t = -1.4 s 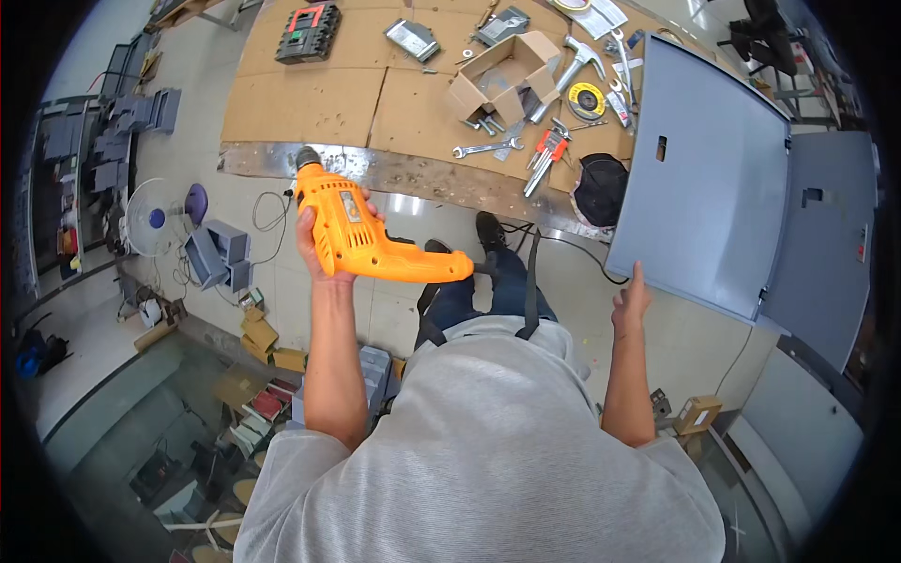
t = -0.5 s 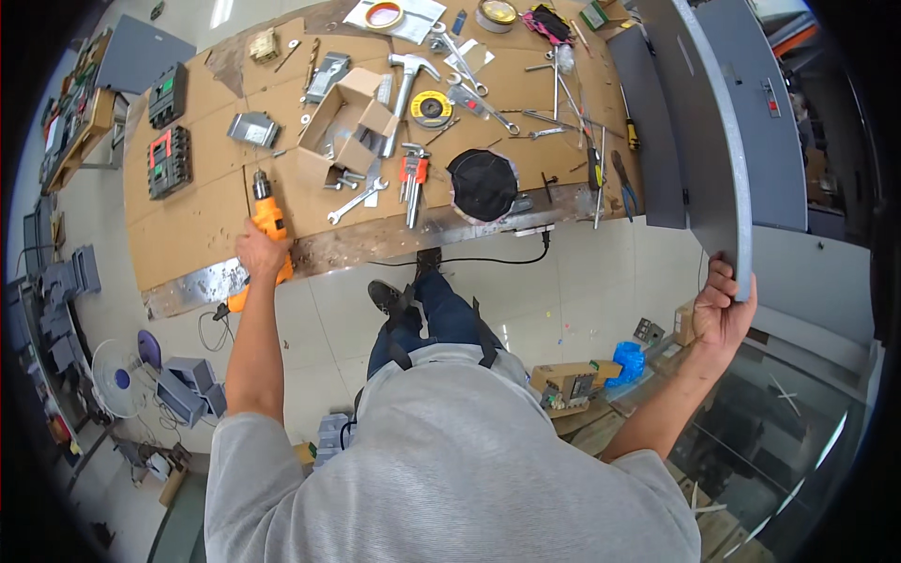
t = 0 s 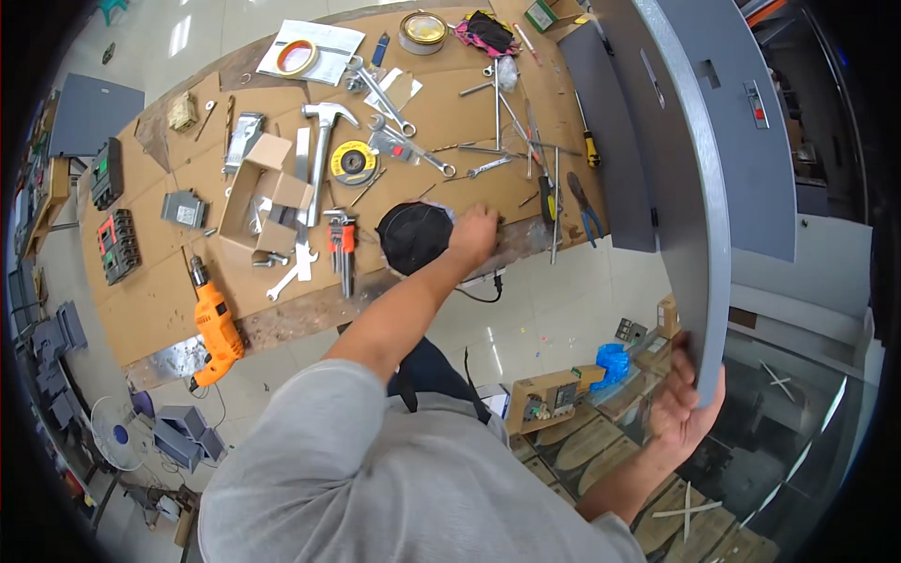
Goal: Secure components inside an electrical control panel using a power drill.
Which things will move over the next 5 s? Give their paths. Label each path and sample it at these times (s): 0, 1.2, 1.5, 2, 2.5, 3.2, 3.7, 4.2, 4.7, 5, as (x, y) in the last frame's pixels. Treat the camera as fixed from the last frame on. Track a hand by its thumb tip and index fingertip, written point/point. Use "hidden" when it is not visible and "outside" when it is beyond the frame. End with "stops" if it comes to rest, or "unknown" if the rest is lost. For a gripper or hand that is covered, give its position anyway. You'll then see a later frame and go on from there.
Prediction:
orange power drill: (214, 324) (214, 324) (214, 324) (214, 324) (214, 324) (224, 307) (196, 400) (200, 401) (205, 395) (210, 390)
gray outer panel door: (676, 176) (525, 147) stops
T-shaped chuck key: hidden (360, 356) (351, 361) (289, 377) (220, 392) (249, 404) (161, 377) (143, 370) (152, 363) (156, 366)
thin drill bit: hidden hidden hidden hidden hidden hidden (154, 289) (163, 299) (176, 292) (184, 296)
left hand: (499, 237)/(494, 226) (374, 342)/(366, 334) (368, 346)/(360, 340) (331, 326)/(327, 332) (267, 339)/(280, 348) (247, 312)/(205, 297) (218, 419)/(216, 368) (235, 420)/(215, 373) (241, 413)/(215, 363) (246, 409)/(213, 361)
right hand: (715, 353)/(684, 334) (485, 295)/(483, 293) (483, 292)/(482, 290) (395, 346)/(387, 317) (276, 362)/(266, 339) (303, 361)/(301, 343) (199, 316)/(200, 311) (173, 320)/(177, 311) (186, 313)/(192, 308) (191, 319)/(201, 317)

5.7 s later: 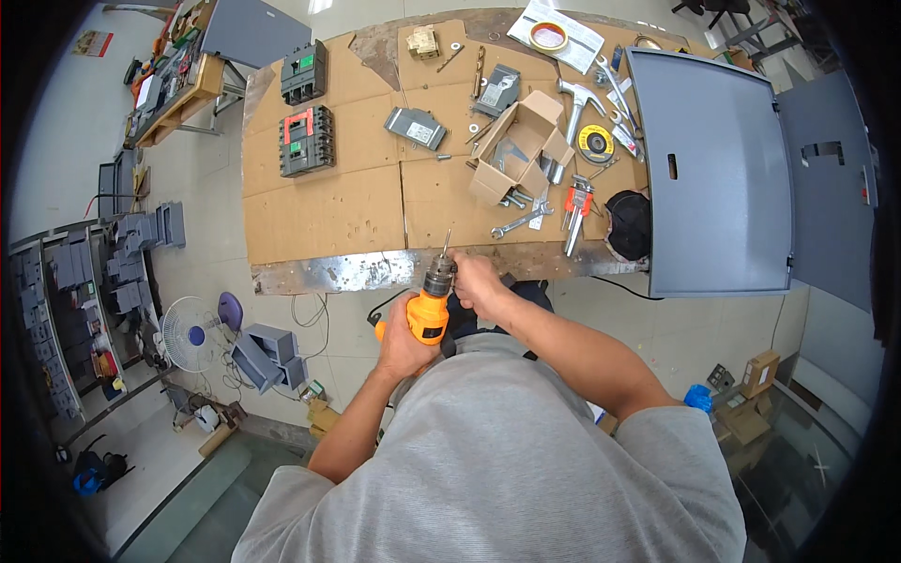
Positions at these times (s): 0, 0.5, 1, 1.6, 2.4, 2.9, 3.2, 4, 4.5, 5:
orange power drill: (428, 312) (399, 313) (395, 315) (393, 314) (365, 352) (378, 335) (397, 318) (399, 324) stops
T-shaped chuck key: (456, 274) (414, 258) (427, 262) hidden hidden hidden hidden (466, 207) stops
thin drill bit: (448, 239) (402, 227) (410, 230) (393, 227) (342, 284) (369, 255) (403, 233) (441, 219) (465, 210) (465, 210)
small open cardboard box: (518, 148) (518, 148) (518, 148) (518, 148) (360, 203) (341, 204) stops
left hand: (438, 335)/(417, 295) (421, 335)/(399, 297) (416, 347)/(397, 297) (417, 340)/(397, 300) (395, 371)/(370, 342) (404, 359)/(382, 321) (419, 345)/(400, 302) (417, 351)/(397, 309) stops
right hand: (450, 248)/(453, 274) (420, 250)/(429, 252) (435, 255)/(426, 253) (481, 255)/(477, 249) (373, 210)/(387, 209) (354, 288)/(381, 265) (415, 267)/(425, 250) (461, 222)/(470, 215) (489, 191)/(496, 183) (490, 178)/(482, 185)

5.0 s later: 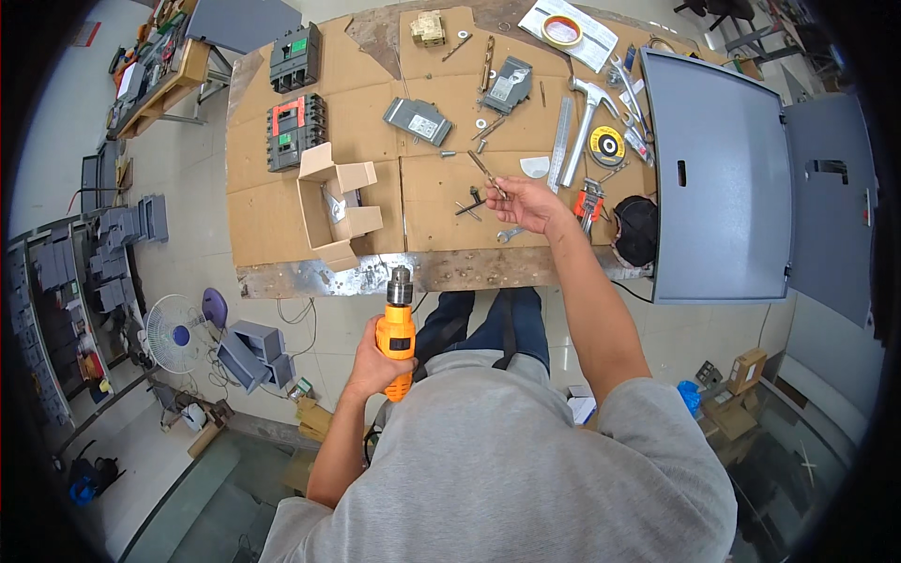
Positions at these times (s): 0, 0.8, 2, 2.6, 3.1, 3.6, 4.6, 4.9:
orange power drill: (397, 335) (401, 327) (426, 323) (427, 323) (427, 321) (412, 330) (417, 342) (419, 346)
thick twist drill bit: (487, 173) (509, 176) (494, 187) (494, 187) (494, 187) (494, 187) (429, 210) (386, 239)
left hand: (418, 361)/(393, 317) (422, 357)/(398, 310) (417, 292)/(417, 249) (407, 275)/(411, 281) (408, 275)/(409, 271) (414, 286)/(414, 293) (448, 321)/(431, 317) (453, 330)/(433, 321)
right hand: (497, 177)/(487, 184) (504, 193)/(513, 193) (478, 338)/(473, 322) (474, 335)/(472, 318) (472, 334)/(475, 322) (482, 336)/(458, 290) (427, 210)/(421, 218) (387, 226)/(388, 244)

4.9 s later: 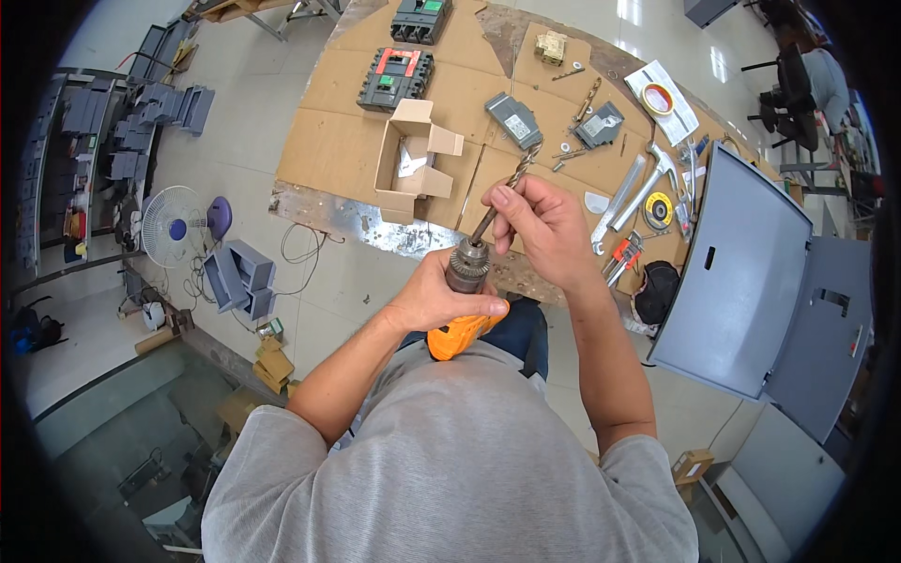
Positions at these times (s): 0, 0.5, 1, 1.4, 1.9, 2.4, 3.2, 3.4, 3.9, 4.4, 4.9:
orange power drill: (462, 312) (437, 286) (437, 277) (448, 288) (454, 308) (443, 303) (433, 290) (438, 303) stops
thick twist drill bit: (504, 196) (522, 204) (537, 211) (548, 216) (497, 166) (530, 173) (528, 192) (527, 198) (451, 170) stops
left hand: (501, 308)/(482, 294) (421, 222)/(427, 214) (404, 198)/(431, 208) (461, 237)/(458, 242) (493, 304)/(481, 278) (473, 268)/(463, 263) (433, 229)/(443, 229) (467, 273)/(458, 252) (481, 287)/(463, 275) (481, 281)/(455, 272) (479, 272)/(452, 269)
right hand: (499, 188)/(487, 204) (491, 348)/(502, 295) (489, 331)/(504, 281) (541, 225)/(542, 207) (487, 172)/(486, 154) (507, 202)/(514, 187) (520, 273)/(527, 237) (529, 192)/(521, 169) (450, 157)/(455, 146) (443, 172)/(453, 164) (430, 183)/(453, 174)

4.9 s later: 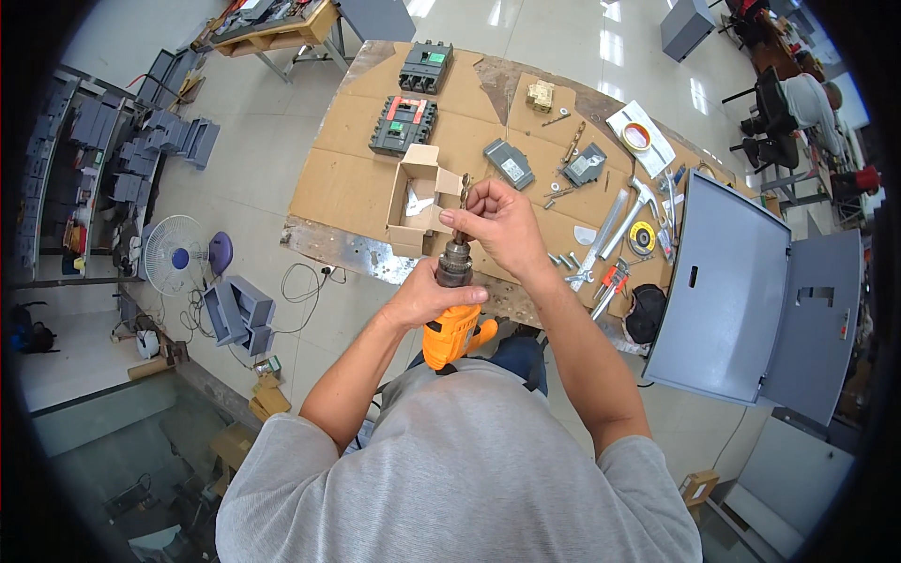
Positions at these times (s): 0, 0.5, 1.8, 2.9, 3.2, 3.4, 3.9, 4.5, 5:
orange power drill: (450, 321) (449, 319) (455, 308) (445, 319) (453, 318) (458, 317) (473, 321) (478, 321) (490, 332)
T-shaped chuck key: (531, 244) (531, 244) (531, 244) (539, 231) (513, 222) (505, 236) (483, 249) (479, 257) hidden
thick twist drill bit: (463, 205) (455, 203) (416, 195) (406, 212) (423, 207) (449, 204) (481, 212) (482, 211) (500, 225)
left hand: (486, 294)/(462, 293) (480, 283)/(468, 287) (454, 236)/(449, 257) (451, 272)/(441, 277) (467, 270)/(457, 275) (485, 267)/(476, 273) (503, 277)/(488, 282) (503, 282)/(489, 278) (518, 301)/(512, 289)
right hand: (446, 214)/(465, 207) (461, 201)/(455, 201) (486, 352)/(491, 333) (537, 245)/(538, 234) (519, 234)/(514, 226) (510, 252)/(512, 238) (505, 261)/(494, 245) (494, 265)/(488, 251) (503, 240)/(512, 263)

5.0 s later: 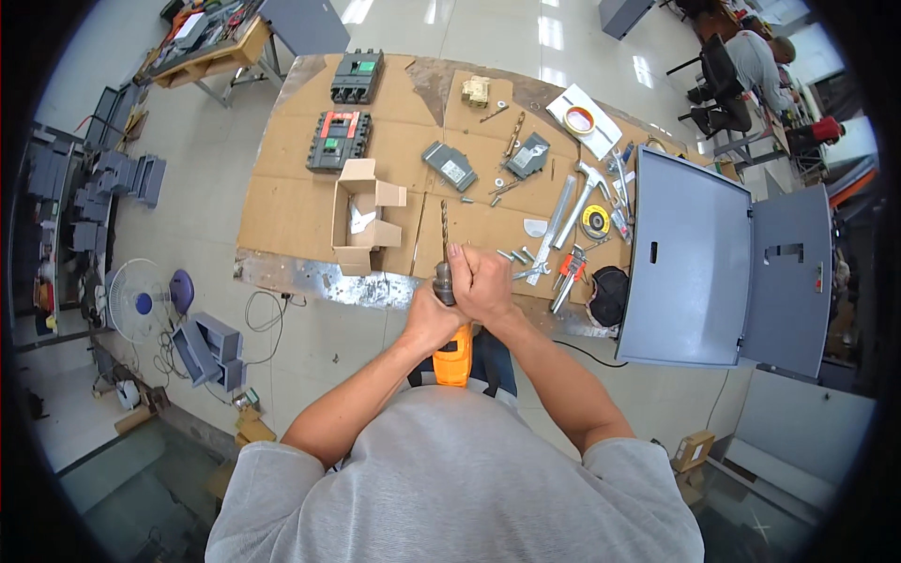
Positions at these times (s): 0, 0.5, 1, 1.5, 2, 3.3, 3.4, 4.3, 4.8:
orange power drill: (450, 341) (461, 326) (482, 326) (494, 332) (484, 337) (678, 509) (694, 504) (786, 396) (799, 359)
thick twist drill bit: (445, 231) (456, 216) (472, 209) (504, 218) (466, 225) (740, 449) (753, 443) (785, 350) (783, 344)
left hand: (474, 306)/(466, 294) (484, 319)/(470, 298) (508, 320)/(493, 299) (519, 337)/(510, 307) (501, 331)/(495, 307) (694, 521)/(700, 508) (709, 516)/(715, 502) (787, 398)/(772, 384) (814, 369)/(804, 355)
right hand: (449, 248)/(461, 270) (459, 243)/(476, 259) (497, 215)/(501, 251) (525, 223)/(521, 258) (487, 229)/(487, 252) (635, 518)/(672, 518) (655, 513)/(691, 514) (782, 423)/(787, 412) (804, 375)/(805, 359)

